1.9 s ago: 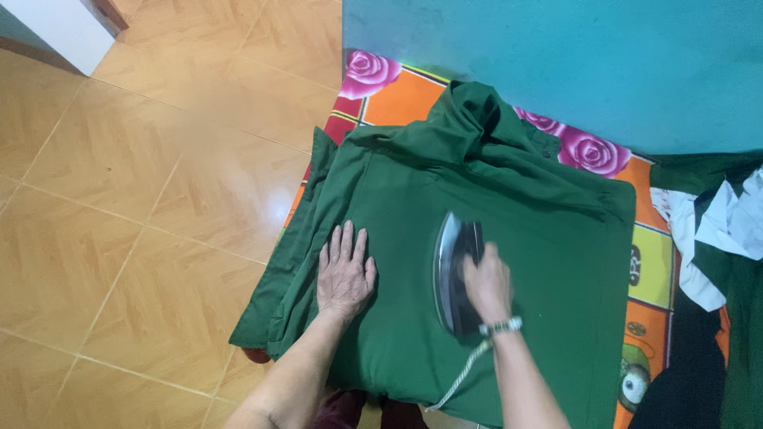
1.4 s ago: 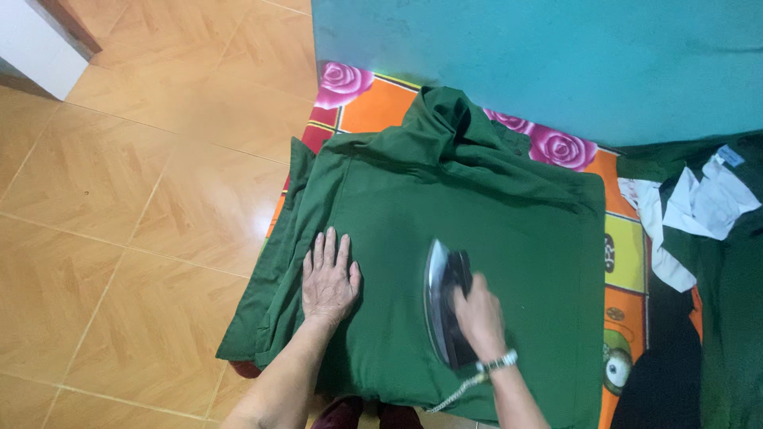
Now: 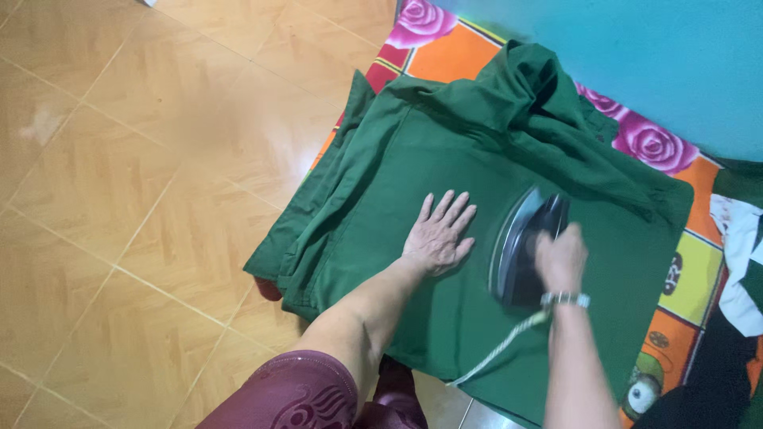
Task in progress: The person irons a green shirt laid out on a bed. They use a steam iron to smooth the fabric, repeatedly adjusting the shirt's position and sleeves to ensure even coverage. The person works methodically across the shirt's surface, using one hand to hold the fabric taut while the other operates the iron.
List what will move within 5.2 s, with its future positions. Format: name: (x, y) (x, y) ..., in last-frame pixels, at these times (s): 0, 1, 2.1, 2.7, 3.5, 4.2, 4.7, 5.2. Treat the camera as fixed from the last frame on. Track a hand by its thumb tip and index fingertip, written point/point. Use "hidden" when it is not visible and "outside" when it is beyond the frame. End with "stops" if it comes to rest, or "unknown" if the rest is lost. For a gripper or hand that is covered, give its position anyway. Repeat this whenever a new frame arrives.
black and silver steam iron: (527, 248) (516, 313) (549, 264) (541, 344) (555, 344) (576, 369) (632, 258) (596, 385)
left hand: (472, 243)/(472, 206) (471, 241)/(471, 205) (462, 236)/(461, 201) (463, 235)/(463, 200) (456, 233)/(457, 195) (548, 267)/(551, 233) (551, 266)/(554, 232) (555, 270)/(562, 236)
right hand: (543, 233)/(562, 234) (531, 306)/(547, 309) (570, 253)/(583, 254) (560, 337)/(580, 340) (572, 336)/(587, 341) (594, 349)/(605, 360) (657, 236)/(671, 250) (615, 377)/(624, 396)

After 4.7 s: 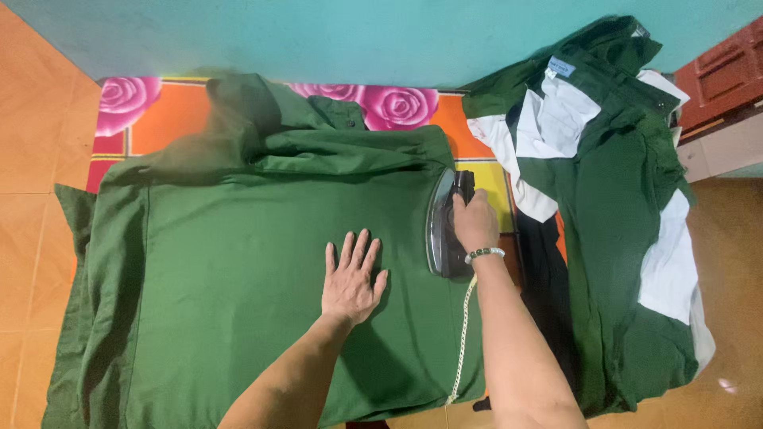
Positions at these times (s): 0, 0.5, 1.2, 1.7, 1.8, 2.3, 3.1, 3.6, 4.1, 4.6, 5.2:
black and silver steam iron: (451, 224) (476, 353) (474, 370) (360, 352) (360, 352) (381, 362) (285, 367) (246, 373) (177, 398) (263, 373) (244, 374)
left hand: (385, 273)/(374, 239) (392, 273)/(384, 239) (396, 287)/(387, 249) (248, 358)/(219, 321) (225, 358)/(192, 324) (210, 360)/(172, 333) (164, 375)/(130, 351) (117, 389)/(74, 372) (111, 382)/(102, 365) (122, 383)/(94, 370) (123, 342)/(94, 327)
right hand: (455, 197)/(475, 200) (484, 338)/(501, 348) (484, 354)/(500, 357) (357, 346)/(371, 326) (359, 348)/(370, 325) (377, 358)/(385, 337) (277, 363)/(286, 341) (240, 367)/(242, 346) (167, 398)/(174, 372) (260, 366)/(263, 347) (240, 366)/(251, 346)

